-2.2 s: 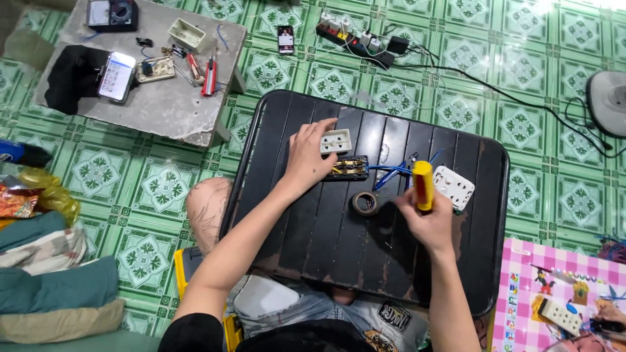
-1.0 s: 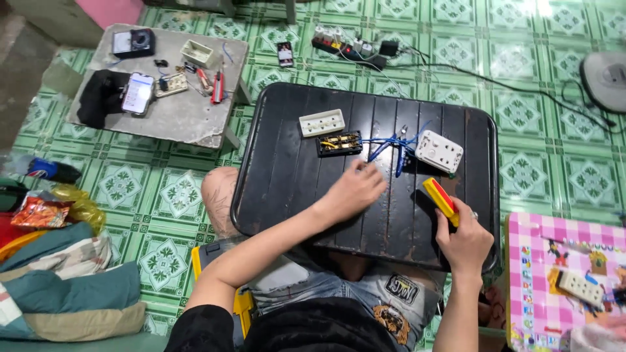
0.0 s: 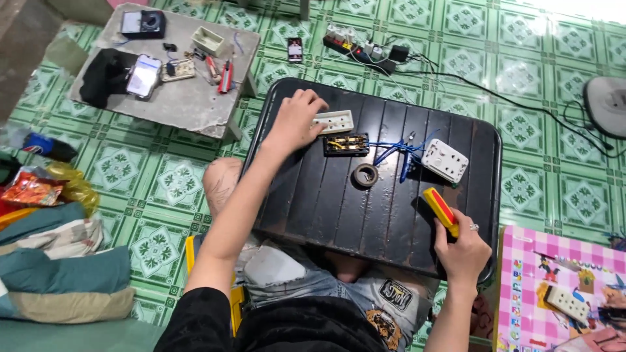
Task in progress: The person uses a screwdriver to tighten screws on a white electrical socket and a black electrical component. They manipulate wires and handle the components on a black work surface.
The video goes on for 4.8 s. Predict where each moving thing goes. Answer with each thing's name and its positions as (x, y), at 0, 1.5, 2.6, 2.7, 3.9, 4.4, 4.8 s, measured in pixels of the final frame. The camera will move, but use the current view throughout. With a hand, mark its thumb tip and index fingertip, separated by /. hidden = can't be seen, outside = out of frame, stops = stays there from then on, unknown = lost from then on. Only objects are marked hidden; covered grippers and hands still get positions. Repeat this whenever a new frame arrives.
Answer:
yellow and red screwdriver: (442, 212) (429, 150) (403, 147) (398, 146) (390, 153) (385, 153) (385, 156)
white rectangular socket cover: (331, 122) (365, 114) (352, 98) (346, 99) (345, 107) stops
left hand: (324, 126)/(324, 108) (357, 112)/(369, 107) (342, 102)/(354, 91) (342, 103)/(348, 90) (349, 111)/(347, 93) (354, 106)/(354, 93) (357, 106)/(355, 94)
right hand: (439, 221)/(453, 211) (424, 159)/(447, 153) (393, 161)/(414, 145) (393, 156)/(410, 142) (384, 160)/(392, 146) (379, 163)/(387, 144) (380, 166)/(385, 149)

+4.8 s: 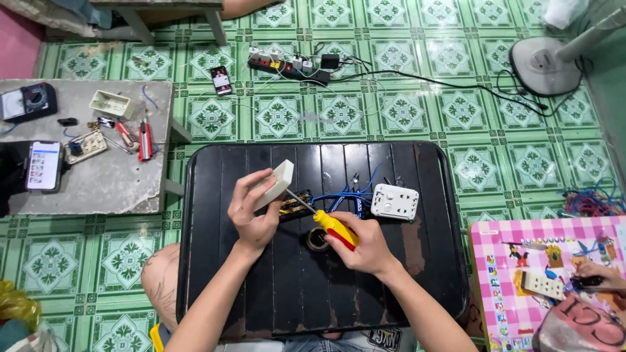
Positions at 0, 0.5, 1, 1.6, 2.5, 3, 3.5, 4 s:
yellow and red screwdriver: (330, 225) (339, 219) (357, 215) (369, 215) (359, 210) (372, 201) (316, 192) (314, 187)
white rectangular socket cover: (273, 186) (251, 167) (279, 176) (290, 204) (268, 181) stops
left hand: (283, 186)/(276, 178) (252, 170)/(249, 161) (288, 197)/(267, 162) (290, 219)/(288, 193) (280, 190)/(264, 166) (310, 217)/(300, 192) (311, 216)/(297, 197) (310, 216)/(296, 198)
right hand: (327, 239)/(328, 218) (333, 231)/(334, 210) (358, 224)/(349, 209) (370, 223)/(358, 208) (355, 226)/(369, 189) (380, 205)/(416, 183) (314, 196)/(332, 174) (310, 189)/(330, 167)

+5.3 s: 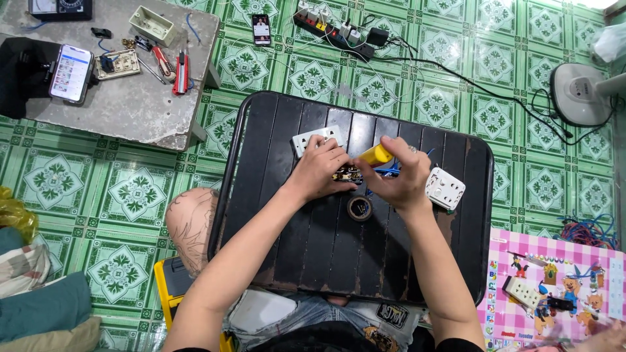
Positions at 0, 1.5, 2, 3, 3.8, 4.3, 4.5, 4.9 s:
yellow and red screwdriver: (374, 156) (382, 145) (375, 143) (381, 151) (383, 148) (386, 152) (380, 142) (391, 152)
right hand: (354, 160)/(386, 141) (359, 161)/(364, 147) (355, 160)/(362, 141) (357, 164)/(364, 149) (359, 163)/(363, 150) (358, 162)/(367, 149) (360, 160)/(363, 147) (365, 160)/(372, 147)

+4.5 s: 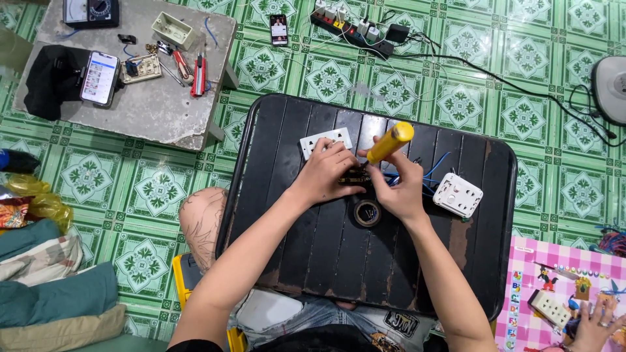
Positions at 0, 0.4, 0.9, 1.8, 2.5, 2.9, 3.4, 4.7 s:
yellow and red screwdriver: (386, 146) (398, 156) (449, 174) (491, 196) (483, 197) (461, 191) (412, 205) (447, 202)
black socket base with brass contacts and blue wires: (349, 177) (349, 176) (352, 175) (353, 176) (357, 180) (353, 184) (353, 188) (352, 196)
left hand: (364, 187)/(355, 167) (365, 185)/(356, 167) (360, 171)/(357, 172) (354, 169)/(349, 171) (357, 173)/(351, 173) (356, 198)/(359, 171) (359, 198)/(361, 176) (362, 195)/(362, 195)
right hand: (366, 163)/(368, 150) (371, 164)/(378, 151) (404, 177)/(421, 157) (446, 195)/(466, 179) (436, 198)/(455, 184) (417, 193)/(434, 182) (381, 198)/(394, 195) (402, 196)/(417, 189)

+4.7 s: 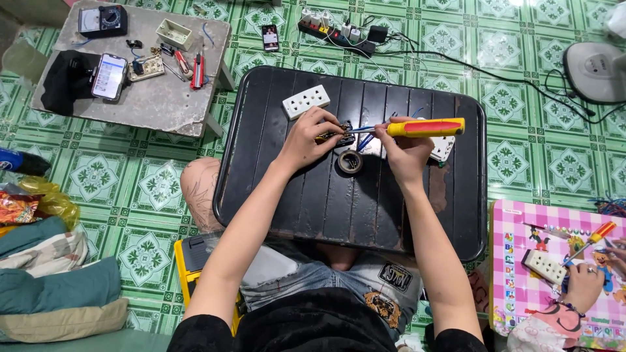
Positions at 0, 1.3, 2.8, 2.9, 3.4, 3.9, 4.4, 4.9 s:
yellow and red screwdriver: (415, 128) (424, 127) (375, 128) (367, 115) (357, 100) (357, 106) (362, 111) (364, 113)
left hand: (341, 134)/(342, 133) (351, 152)/(351, 148) (339, 138)/(337, 125) (342, 136)/(337, 126) (345, 131)/(336, 124) (344, 126)/(332, 125) (345, 141)/(334, 127) (344, 134)/(340, 125)
right hand: (376, 129)/(388, 120) (387, 130)/(401, 114) (352, 125)/(361, 118) (349, 122)/(357, 107) (346, 118)/(348, 99) (350, 121)/(352, 96) (341, 131)/(350, 106) (342, 120)/(347, 104)

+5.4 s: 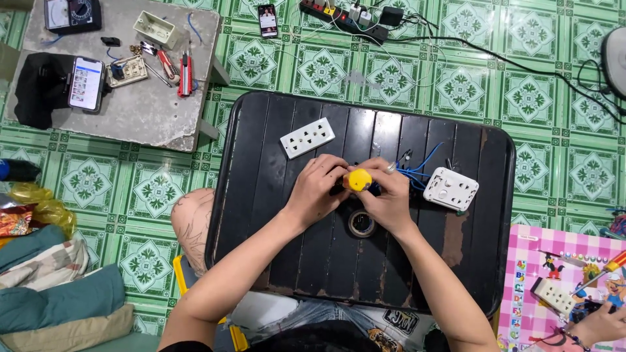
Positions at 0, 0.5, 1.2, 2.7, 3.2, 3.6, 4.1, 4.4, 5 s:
yellow and red screwdriver: (359, 180) (373, 169) (390, 171) (383, 172) (387, 169) (405, 160) (464, 180) (466, 179) (428, 166)
left hand: (349, 186)/(345, 177) (350, 188)/(346, 177) (354, 187)/(346, 178) (351, 185)/(345, 177) (351, 185)/(345, 177) (352, 185)/(346, 183) (367, 224)/(364, 219) (361, 232)/(363, 204) (330, 191)/(332, 161)
right hand: (348, 179)/(352, 175) (354, 178)/(358, 165) (357, 176)/(366, 157) (357, 179)/(364, 161) (356, 177)/(364, 165) (366, 173)/(375, 161) (410, 186)/(426, 170) (411, 189)/(430, 170) (389, 187)/(408, 159)

